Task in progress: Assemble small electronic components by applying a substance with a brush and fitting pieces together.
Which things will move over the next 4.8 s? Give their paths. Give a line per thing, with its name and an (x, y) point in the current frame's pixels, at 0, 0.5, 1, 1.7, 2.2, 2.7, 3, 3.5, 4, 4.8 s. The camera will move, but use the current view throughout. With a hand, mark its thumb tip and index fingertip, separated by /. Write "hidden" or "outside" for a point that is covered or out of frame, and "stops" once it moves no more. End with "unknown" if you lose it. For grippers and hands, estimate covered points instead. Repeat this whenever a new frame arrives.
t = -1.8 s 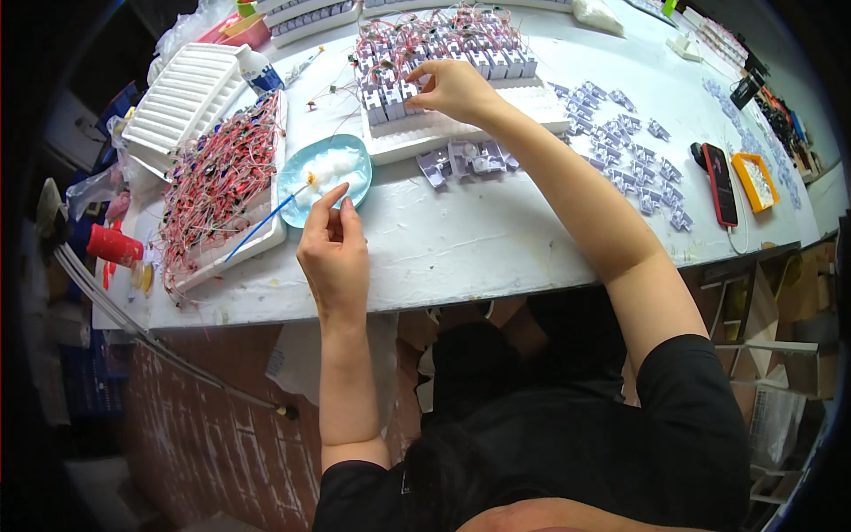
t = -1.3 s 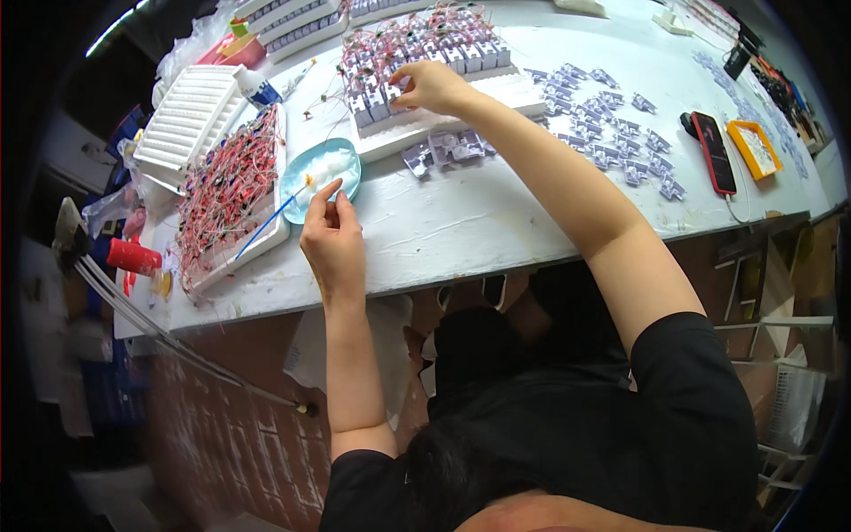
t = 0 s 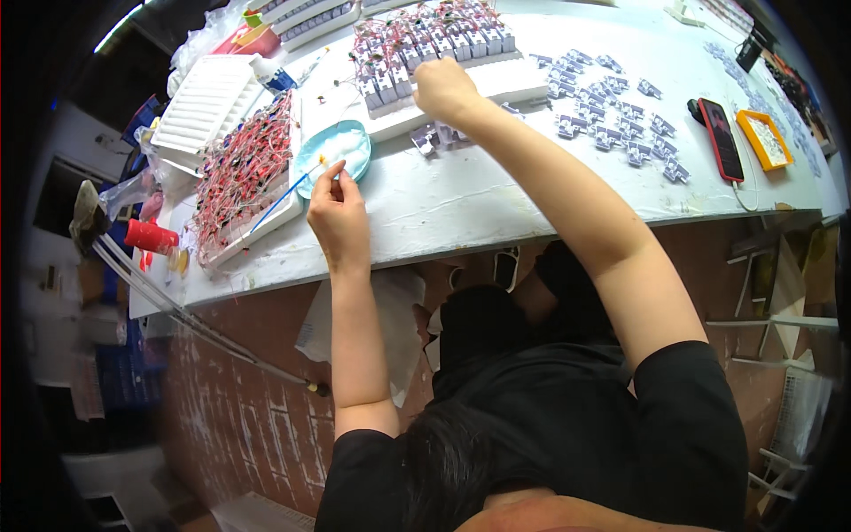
lavender plastic housing base with gear: (572, 126) (572, 126) (572, 126) (534, 184) (527, 182) (534, 183) stops
left hand: (342, 175)/(343, 167) (350, 179)/(345, 163) (467, 209)/(471, 184) (441, 168)/(443, 149) (499, 122)/(514, 100) (182, 214)/(181, 211) (208, 261)/(212, 258) (228, 219)/(238, 206) (217, 238)/(218, 228) (227, 219)/(218, 220)
right hand: (418, 89)/(421, 84) (581, 139)/(572, 119) (603, 146)/(605, 123) (534, 203)/(527, 165) (532, 197)/(534, 159) (551, 184)/(549, 158) (559, 178)/(555, 154) (563, 174)/(558, 151) stops

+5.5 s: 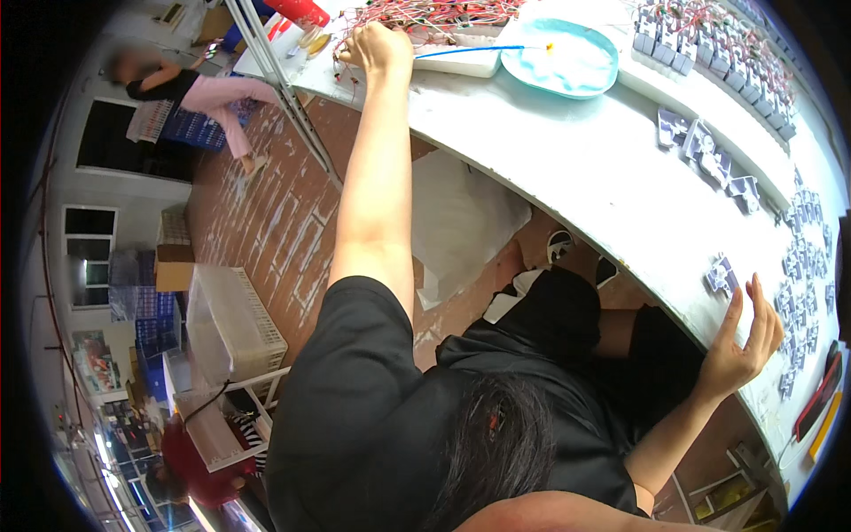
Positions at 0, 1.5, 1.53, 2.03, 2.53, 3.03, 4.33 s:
small motor with blue cap, wires and speaker: hidden hidden hidden (360, 34) (331, 70) (369, 63) (720, 306)
left hand: (395, 28)/(383, 29) (378, 38)/(369, 34) (383, 40)/(371, 35) (380, 25)/(363, 31) (350, 72)/(342, 79) (376, 73)/(381, 66) (712, 299)/(723, 280)
right hand: (740, 293)/(756, 275) (735, 292)/(749, 276) (735, 292)/(749, 276) (738, 295)/(749, 278) (737, 291)/(750, 276) (745, 308)/(759, 297) (715, 336)/(726, 333)

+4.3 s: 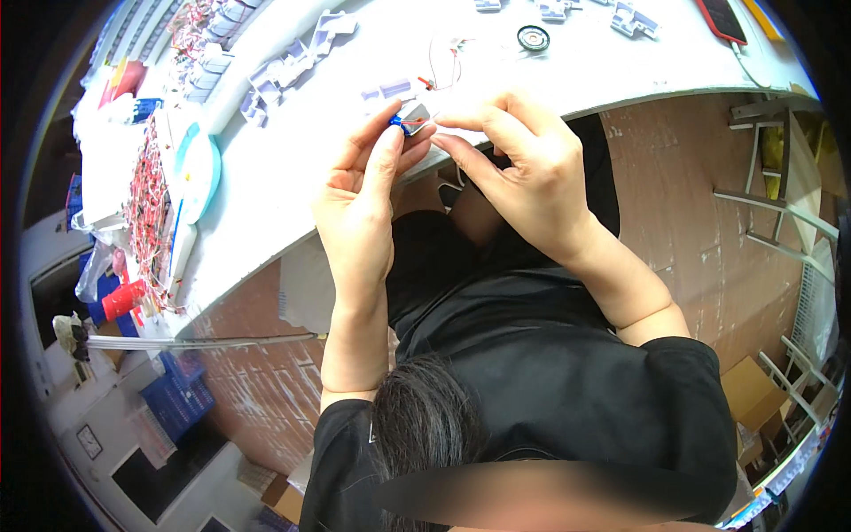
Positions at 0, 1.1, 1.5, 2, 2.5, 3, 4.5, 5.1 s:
lavender plastic housing base with gear: (387, 97) (387, 97) (387, 97) (387, 97) (387, 97) (377, 128) (370, 141) (370, 141)
small motor with blue cap, wires and speaker: (410, 120) (412, 133) (404, 127) (401, 132) (391, 124) (378, 98) (379, 118) (379, 118)
left hand: (393, 131)/(395, 99) (428, 156)/(401, 110) (406, 151)/(381, 117) (404, 158)/(364, 133) (395, 148)/(355, 115) (381, 153)/(343, 87) (343, 151)/(332, 124) (234, 134)/(221, 115)
right hand: (448, 138)/(450, 120) (433, 129)/(433, 109) (436, 119)/(451, 106) (434, 126)/(426, 102) (419, 123)/(403, 98) (405, 96)/(393, 79) (547, 45)/(544, 15) (416, 112)/(390, 91)

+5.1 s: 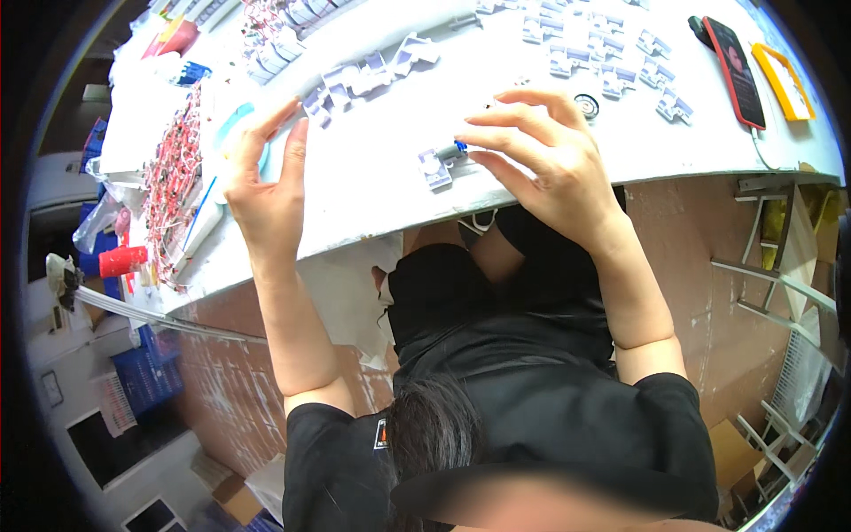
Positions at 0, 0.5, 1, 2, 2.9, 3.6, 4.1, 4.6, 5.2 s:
lavender plastic housing base with gear: (437, 168) (437, 168) (437, 168) (437, 168) (437, 168) (437, 168) (443, 169) (438, 174) (426, 135)
small motor with blue cap, wires and speaker: (451, 152) (447, 152) (445, 149) (442, 150) (458, 145) (467, 141) (435, 148) (443, 158) (442, 125)
lavender plastic housing cover: (415, 53) (415, 53) (407, 55) (378, 158) (408, 177) (418, 173) (427, 167) (428, 165) (420, 127)
left hand: (301, 126)/(293, 102) (383, 75)/(375, 54) (413, 71)/(430, 51) (359, 179)/(364, 158) (397, 204)/(388, 168) (410, 202)/(413, 169) (415, 199)/(423, 171) (423, 199)/(428, 166) (417, 153)/(409, 119)
right hand: (483, 152)/(469, 129) (471, 163)/(463, 144) (467, 168)/(462, 144) (477, 159)/(461, 138) (485, 151)/(494, 145) (490, 153)/(498, 146) (482, 125)/(472, 107) (470, 166)/(453, 142) (442, 134)/(441, 111)

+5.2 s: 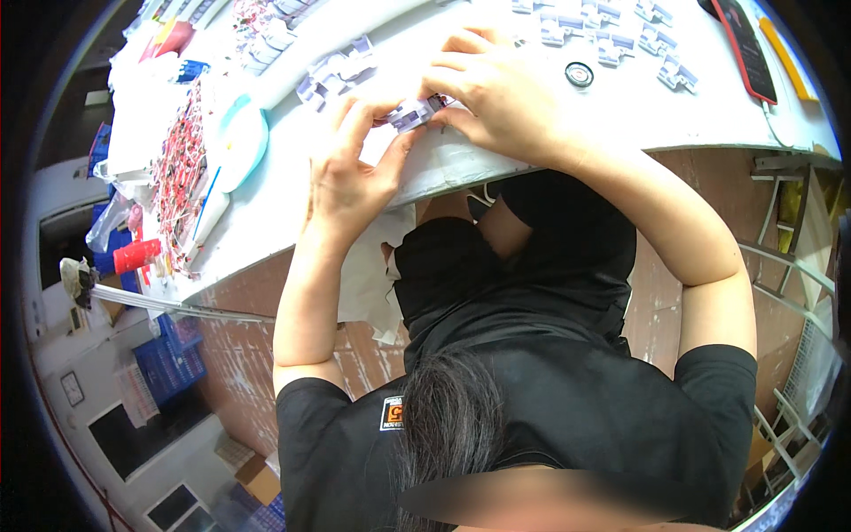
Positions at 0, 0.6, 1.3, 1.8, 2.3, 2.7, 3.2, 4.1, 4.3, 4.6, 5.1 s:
lavender plastic housing base with gear: (416, 114) (335, 2) outside hidden hidden hidden hidden hidden hidden hidden hidden
small motor with blue cap, wires and speaker: (432, 104) (350, 5) outside hidden hidden hidden hidden hidden hidden hidden hidden
lavender plastic housing cover: (410, 108) outside outside hidden hidden hidden hidden hidden hidden hidden hidden
left hand: (409, 132)/(398, 100) (341, 13)/outside outside unknown
right hand: (434, 112)/(431, 90) (354, 21)/(354, 23) outside outside (343, 4)/outside outside (304, 17)/(311, 9) (307, 21)/(312, 14) (308, 17)/(311, 11) stops

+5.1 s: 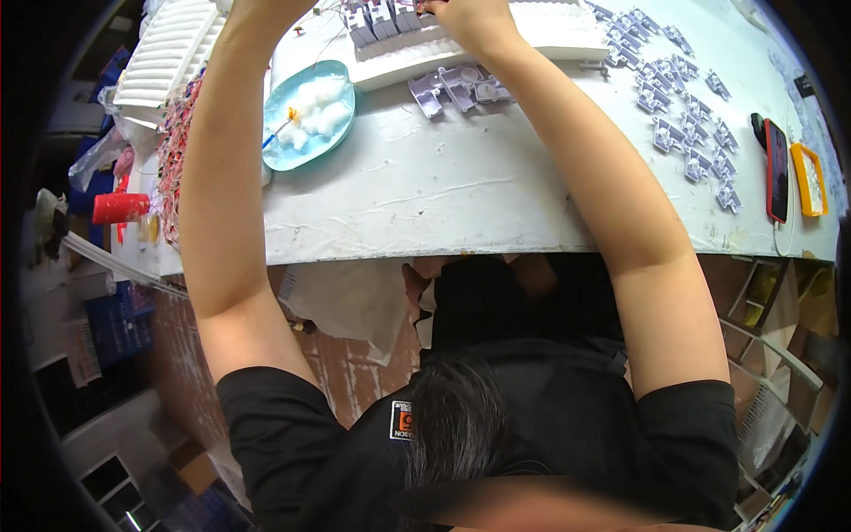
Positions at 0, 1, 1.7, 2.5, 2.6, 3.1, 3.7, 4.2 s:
lavender plastic housing base with gear: hidden outside (405, 8) (330, 44) (386, 13) (403, 6) (403, 10) (415, 10)
small motor with blue cap, wires and speaker: hidden outside outside (312, 37) (373, 3) outside outside outside
lavender plastic housing cover: hidden outside (405, 3) (329, 39) (386, 8) (404, 2) (405, 5) (417, 4)
left hand: outside outside (401, 21)/outside (424, 17)/outside (408, 19)/outside (418, 14)/outside (410, 20)/outside (424, 22)/(417, 1)
right hand: (427, 3)/(429, 5) outside outside outside outside outside outside outside

